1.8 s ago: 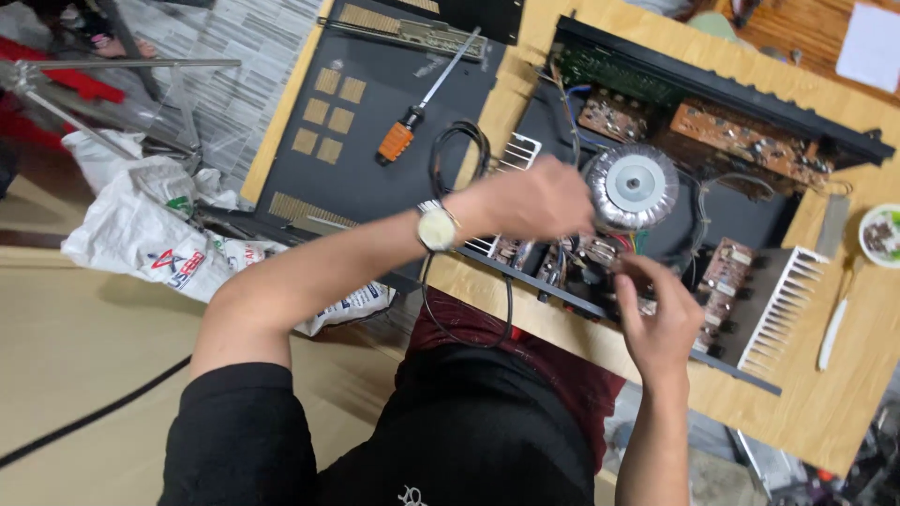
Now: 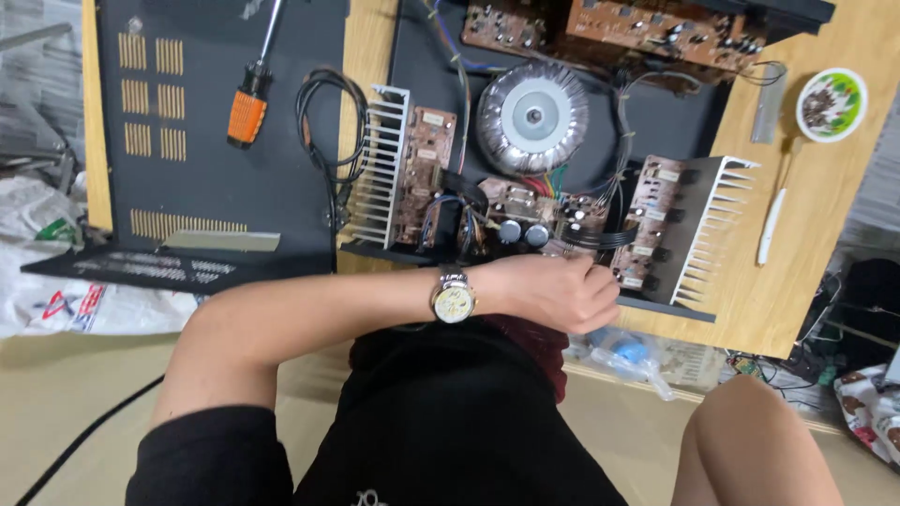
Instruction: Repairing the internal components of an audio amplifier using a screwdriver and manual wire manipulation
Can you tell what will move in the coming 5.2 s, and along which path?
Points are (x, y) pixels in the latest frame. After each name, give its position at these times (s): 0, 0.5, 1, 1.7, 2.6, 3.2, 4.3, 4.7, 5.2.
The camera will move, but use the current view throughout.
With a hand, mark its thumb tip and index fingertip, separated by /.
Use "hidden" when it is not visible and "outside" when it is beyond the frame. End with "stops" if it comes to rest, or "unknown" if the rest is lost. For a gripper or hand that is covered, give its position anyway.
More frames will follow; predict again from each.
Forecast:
orange-handled screwdriver: (259, 73) (259, 73) (259, 73) (282, 7) (549, 355) (775, 348) (644, 246) (665, 286) (611, 265)
left hand: (606, 307)/(599, 296) (606, 308)/(597, 293) (613, 316)/(606, 302) (294, 42)/(262, 7) (510, 334)/(528, 337) (478, 218)/(489, 183) (489, 203)/(491, 179) stops

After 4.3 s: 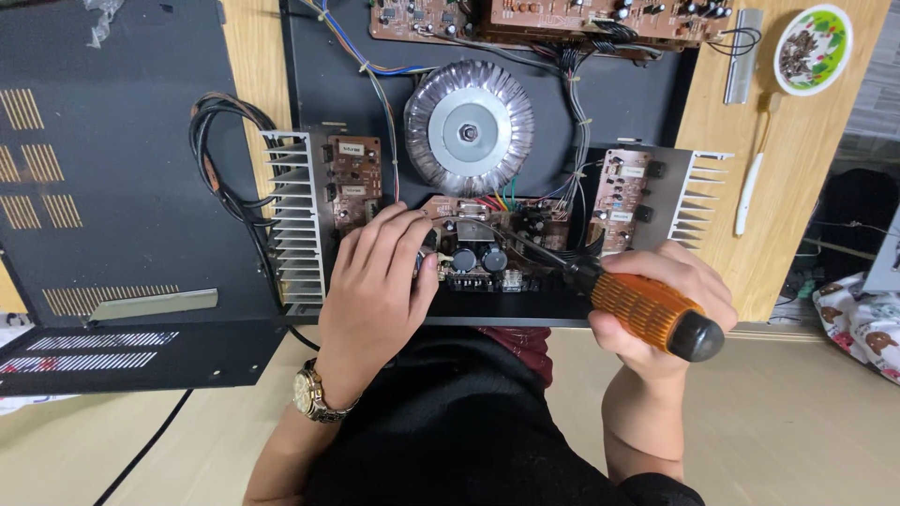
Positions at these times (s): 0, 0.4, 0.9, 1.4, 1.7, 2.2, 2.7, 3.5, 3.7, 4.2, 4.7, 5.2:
orange-handled screwdriver: (612, 287) (638, 331) (572, 323) (541, 337) (527, 351) (518, 375) (484, 425) (569, 352) (561, 360) (539, 355) (531, 316) (496, 369)
left hand: (432, 252)/(431, 221) (432, 253)/(433, 219) (432, 253)/(432, 220) (434, 254)/(431, 220) (433, 255)/(429, 216) (430, 273)/(423, 252) (432, 278)/(428, 233) (436, 268)/(430, 233) (427, 263)/(432, 229) stops
right hand: (595, 319)/(616, 264) (635, 376)/(651, 311) (559, 357)/(577, 295) (512, 366)/(532, 310) (505, 379)/(519, 320) (508, 313)/(505, 304) (494, 336)/(513, 293) (551, 358)/(602, 314) (554, 399)/(585, 353) (561, 376)/(558, 367) (538, 348)/(532, 298) (508, 385)/(493, 366)

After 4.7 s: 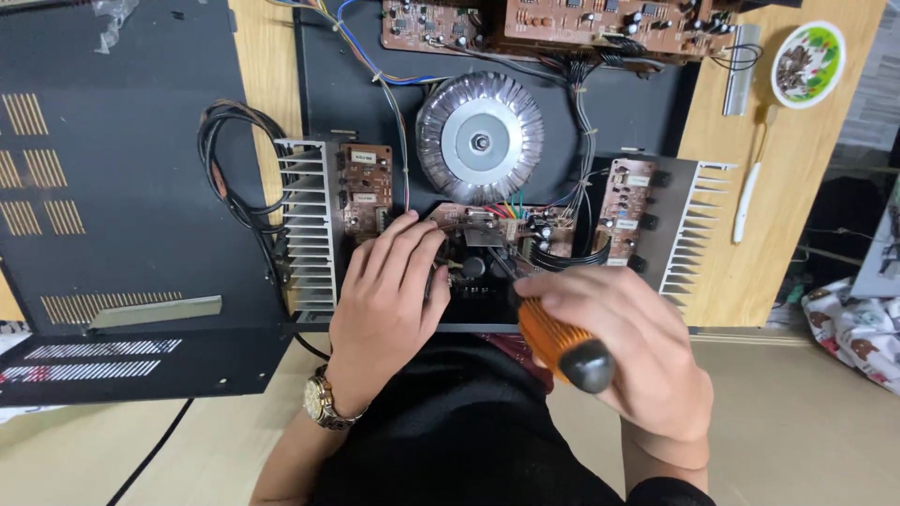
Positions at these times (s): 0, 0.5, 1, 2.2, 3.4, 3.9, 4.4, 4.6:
orange-handled screwdriver: (548, 323) (511, 376) (545, 342) (541, 329) (628, 305) (668, 300) stops
left hand: (442, 263)/(443, 234) (442, 268)/(446, 232) (439, 265)/(443, 234) (480, 303)/(475, 282) (437, 289)/(446, 285) (440, 289)/(449, 287) (441, 291)/(450, 283) (443, 297)/(453, 287)
right hand: (555, 355)/(548, 305) (523, 392)/(507, 373) (530, 370)/(544, 321) (497, 337)/(537, 307) (595, 327)/(580, 270) (649, 327)/(620, 263) (643, 333)/(614, 270) (652, 334)/(616, 269)

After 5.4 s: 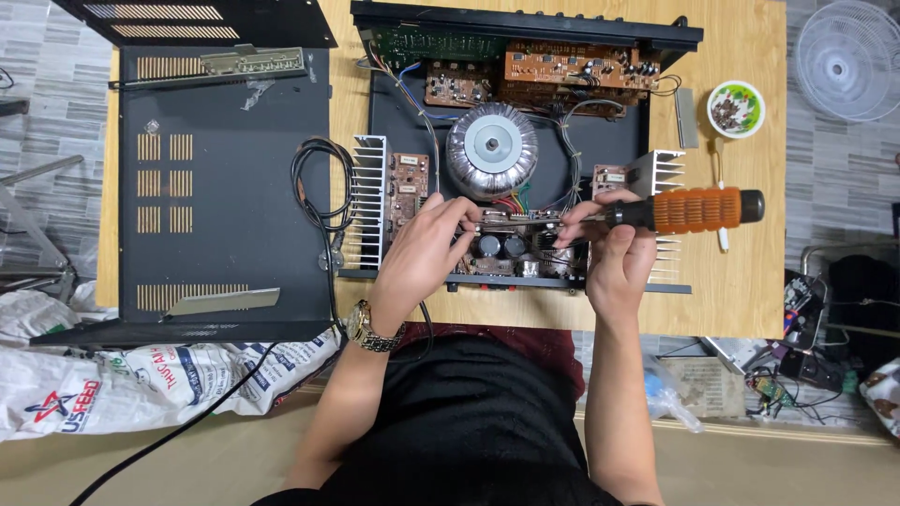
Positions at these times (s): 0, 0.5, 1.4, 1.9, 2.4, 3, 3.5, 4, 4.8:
orange-handled screwdriver: (644, 214) (639, 212) (636, 211) (643, 215) (646, 213) (642, 213) (628, 218) (617, 215) (650, 209)
right hand: (633, 227)/(602, 200) (628, 228)/(598, 202) (628, 227)/(598, 201) (629, 226)/(600, 199) (630, 226)/(604, 199) (630, 231)/(603, 202) (614, 230)/(590, 204) (605, 226)/(577, 204) (639, 219)/(618, 192)

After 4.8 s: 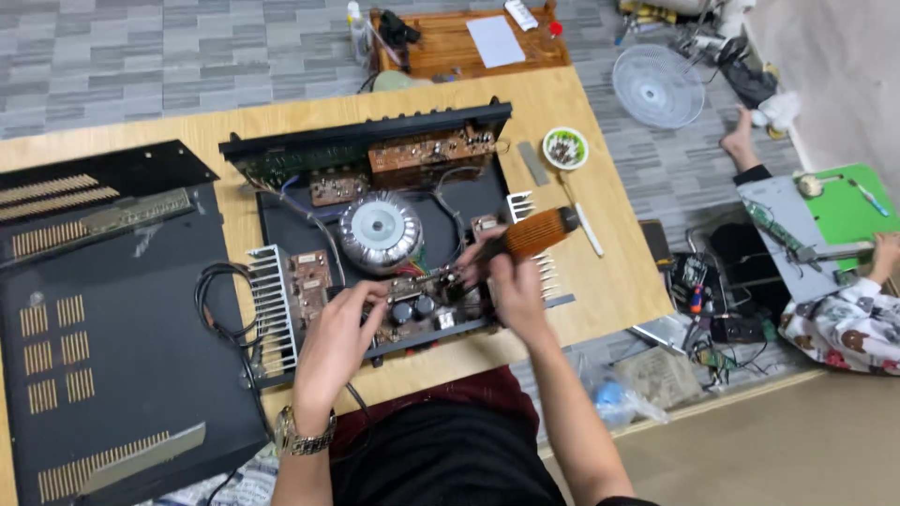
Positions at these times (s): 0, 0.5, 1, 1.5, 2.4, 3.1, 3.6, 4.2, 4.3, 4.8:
orange-handled screwdriver: (509, 243) (517, 211) (502, 218) (496, 219) (489, 224) (484, 226) stops
right hand: (501, 254)/(483, 237) (497, 222)/(491, 211) (481, 232)/(476, 221) (477, 233)/(472, 222) (471, 240)/(481, 236) (467, 243)/(484, 239) (459, 241)/(479, 235) (462, 244)/(480, 243) stops

